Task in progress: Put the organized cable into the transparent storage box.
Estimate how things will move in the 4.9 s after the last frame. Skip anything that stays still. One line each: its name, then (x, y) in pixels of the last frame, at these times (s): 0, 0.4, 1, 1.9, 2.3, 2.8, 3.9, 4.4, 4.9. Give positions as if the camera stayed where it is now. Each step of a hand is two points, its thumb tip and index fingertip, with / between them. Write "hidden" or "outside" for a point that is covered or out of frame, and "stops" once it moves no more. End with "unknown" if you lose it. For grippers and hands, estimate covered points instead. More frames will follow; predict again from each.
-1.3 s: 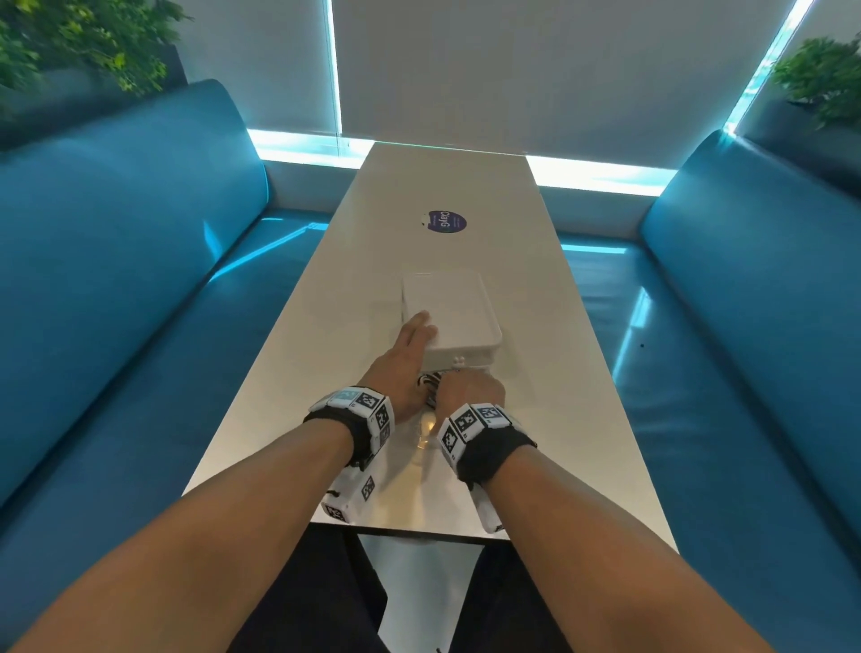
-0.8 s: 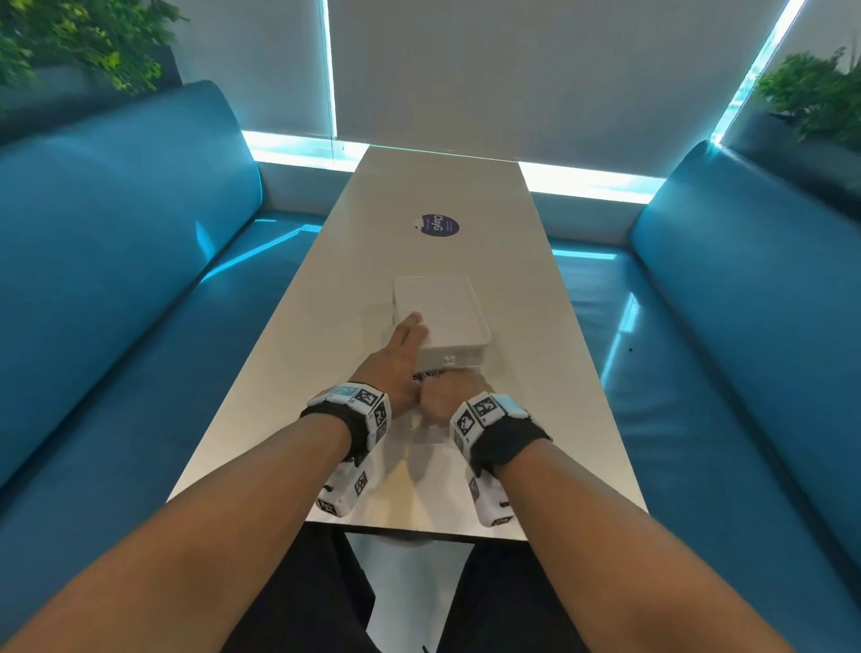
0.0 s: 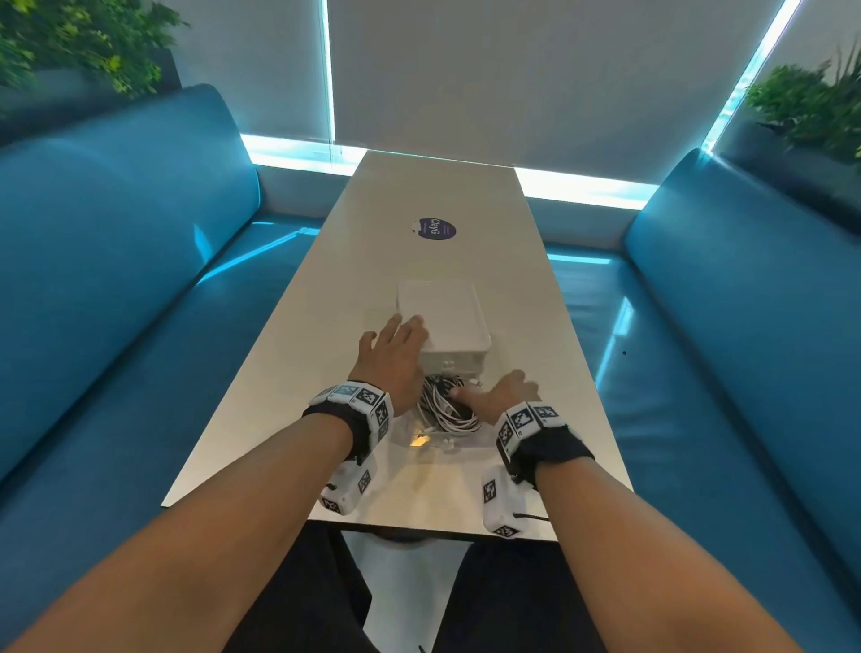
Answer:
coiled black and white cable: (445, 404) (442, 400) (447, 397) (443, 398) (438, 401) (439, 394) (445, 394) (441, 387) (430, 388)
transparent plastic drawer: (445, 425) (450, 413) (453, 414) (446, 413) (442, 416) (441, 405) (443, 407) (448, 395) (430, 394)
right hand: (452, 393)/(503, 393) (459, 377)/(486, 399) (481, 375)/(481, 392) (463, 376)/(478, 395) (436, 393)/(467, 400) (455, 381)/(478, 387) (465, 381)/(479, 392) (460, 383)/(494, 372) (441, 384)/(490, 380)

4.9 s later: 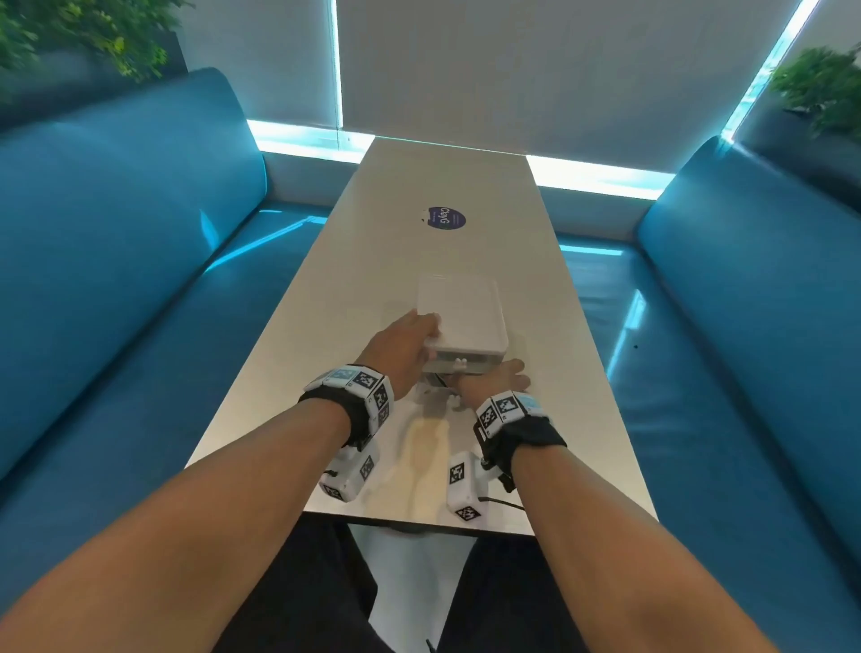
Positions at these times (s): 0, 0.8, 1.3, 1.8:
coiled black and white cable: (439, 381) (457, 381) hidden hidden
left hand: (422, 348)/(436, 330) (425, 347)/(440, 327) (425, 348)/(442, 327) (426, 362)/(434, 313)
right hand: (451, 378)/(500, 373) (473, 378)/(487, 357) (478, 392)/(496, 371) (470, 392)/(492, 377)

